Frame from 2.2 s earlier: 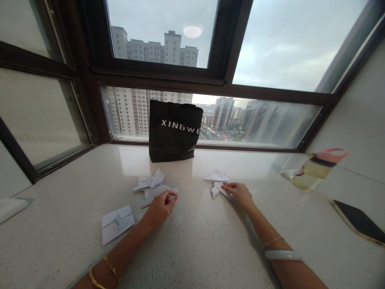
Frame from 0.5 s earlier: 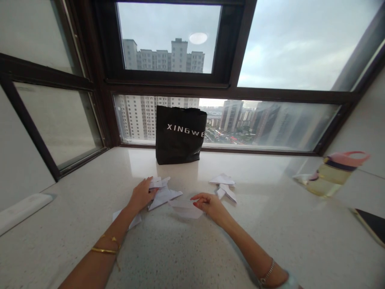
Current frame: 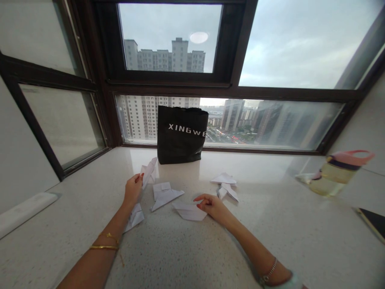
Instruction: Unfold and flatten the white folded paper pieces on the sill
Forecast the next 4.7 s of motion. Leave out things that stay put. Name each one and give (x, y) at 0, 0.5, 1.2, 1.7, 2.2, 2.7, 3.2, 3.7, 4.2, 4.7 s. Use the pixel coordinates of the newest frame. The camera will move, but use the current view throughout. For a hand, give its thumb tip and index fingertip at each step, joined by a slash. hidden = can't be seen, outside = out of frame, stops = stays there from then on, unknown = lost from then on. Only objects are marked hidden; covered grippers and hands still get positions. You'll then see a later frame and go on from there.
white boat-shaped folded paper: (190, 211) (199, 184) (198, 191) (190, 198) (194, 203) (194, 205) (195, 196) (196, 195) (197, 194) (190, 193)
white boat-shaped folded paper: (148, 172) (183, 188) (178, 190) (187, 201) hidden hidden hidden hidden hidden hidden
white boat-shaped folded paper: (167, 198) (167, 198) (167, 198) (167, 198) (167, 198) (167, 198) (167, 198) (169, 197) (172, 194) (176, 192)
left hand: (144, 176)/(147, 178) (175, 189)/(179, 187) (171, 184)/(171, 178) (180, 192)/(185, 195) (190, 203)/(193, 201) (192, 210)/(187, 212) (160, 191)/(154, 187) (171, 201)/(163, 196) unknown
right hand: (197, 206)/(194, 203) (207, 191)/(203, 181) (205, 193)/(205, 193) (208, 193)/(207, 184) (199, 202)/(198, 194) (196, 206)/(198, 212) (203, 197)/(204, 204) (201, 198)/(202, 204) (200, 197)/(203, 205) (196, 199)/(195, 184)

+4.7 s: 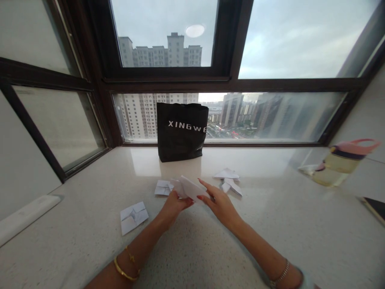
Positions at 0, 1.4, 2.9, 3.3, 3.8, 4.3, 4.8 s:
white boat-shaped folded paper: (194, 189) (203, 202) (239, 202) stops
small square folded paper: (178, 187) (178, 187) (185, 184) (192, 191) (192, 189) (199, 189) hidden
small square folded paper: (164, 188) (164, 188) (164, 188) (170, 190) (170, 181) (183, 187) (194, 193)
left hand: (195, 199)/(190, 190) (194, 206)/(188, 206) (177, 185)/(178, 192) (173, 184)/(174, 186) (167, 184)/(165, 179) (180, 182)/(181, 184) (190, 188)/(189, 191)
right hand: (199, 196)/(198, 180) (201, 205)/(203, 207) (191, 196)/(193, 185) (196, 193)/(202, 198) (201, 190)/(199, 191) (202, 195)/(202, 179) (200, 194)/(202, 183)

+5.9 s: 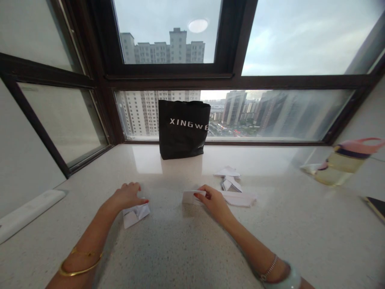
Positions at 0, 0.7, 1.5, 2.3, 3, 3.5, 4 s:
small square folded paper: (193, 198) (193, 199) (192, 194) (245, 212) stops
large square folded paper: (136, 214) (191, 202) (192, 198) (242, 220) stops
left hand: (150, 202)/(145, 195) (189, 193)/(188, 191) (192, 191)/(192, 187) (195, 195)/(197, 197) (190, 190)/(193, 191) (192, 202)/(198, 199) (192, 201)/(198, 200)
right hand: (197, 193)/(198, 195) (197, 198)/(197, 189) (195, 197)/(198, 191) (250, 223)/(250, 221) (181, 235)/(183, 207) (175, 240)/(178, 206) (175, 239)/(179, 206)

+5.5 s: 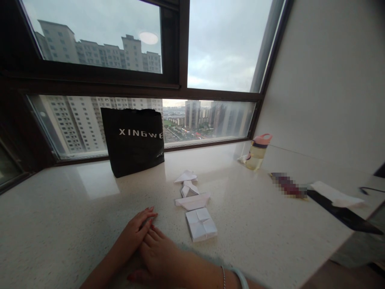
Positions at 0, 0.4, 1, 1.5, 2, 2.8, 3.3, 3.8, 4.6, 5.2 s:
large square folded paper: (201, 225) (201, 225) (201, 225) (201, 225) (201, 225) (201, 225) (201, 225) (201, 225) (201, 225) (194, 221)
white triangular folded paper: (185, 177) (185, 177) (185, 177) (185, 177) (184, 177) (186, 178) (186, 178) (186, 178) (183, 181) (180, 183)
white V-shaped folded paper: (189, 189) (189, 189) (189, 189) (189, 189) (189, 189) (189, 189) (189, 189) (189, 189) (188, 192) (182, 194)
left hand: (150, 222)/(157, 217) (150, 222)/(157, 218) (150, 222)/(157, 217) (150, 216)/(157, 214) (158, 223)/(159, 214) (163, 226)/(161, 207) unknown
right hand: (125, 285)/(133, 236) (125, 286)/(132, 236) (126, 284)/(132, 237) (148, 248)/(138, 243) (192, 179)/(187, 178) (201, 186)/(194, 182) (205, 189)/(196, 184) (202, 186)/(196, 182) (192, 184)/(187, 186) (186, 192)/(183, 189)

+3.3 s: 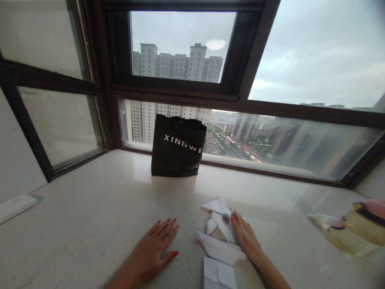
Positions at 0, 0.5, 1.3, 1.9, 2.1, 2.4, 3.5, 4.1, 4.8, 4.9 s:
large square folded paper: (220, 275) (220, 275) (220, 275) (212, 269) (188, 248) (165, 227) hidden hidden hidden hidden
white triangular folded paper: (217, 206) (217, 206) (212, 209) (208, 209) (198, 206) (184, 208) hidden hidden hidden hidden
white V-shaped folded paper: (218, 226) (218, 226) (214, 229) (206, 226) (193, 217) hidden hidden hidden hidden hidden
right hand: (238, 232)/(228, 218) (235, 227)/(228, 216) (222, 219)/(215, 216) (212, 225)/(209, 217) (198, 230)/(194, 221) (195, 214)/(193, 211) (171, 231)/(179, 204) (180, 221)/(186, 202) (165, 211)/(166, 198) (170, 204)/(170, 192)

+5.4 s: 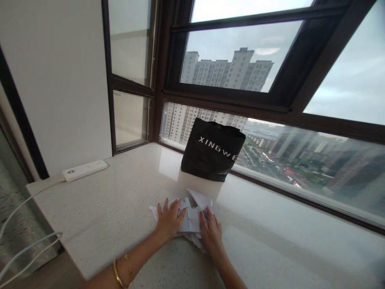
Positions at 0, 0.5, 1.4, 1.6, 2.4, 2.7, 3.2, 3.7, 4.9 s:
left hand: (184, 211)/(183, 201) (182, 190)/(183, 180) (174, 198)/(177, 187) (186, 209)/(187, 202) (189, 208)/(190, 201) (187, 196)/(188, 184) (189, 197)/(190, 186) (186, 206)/(188, 201) (172, 202)/(176, 195)
right hand: (203, 214)/(205, 207) (212, 197)/(218, 187) (213, 209)/(214, 202) (199, 215)/(200, 207) (199, 216)/(201, 206) (207, 211)/(210, 201) (198, 207)/(199, 198) (210, 226)/(210, 218) (207, 227)/(209, 212)

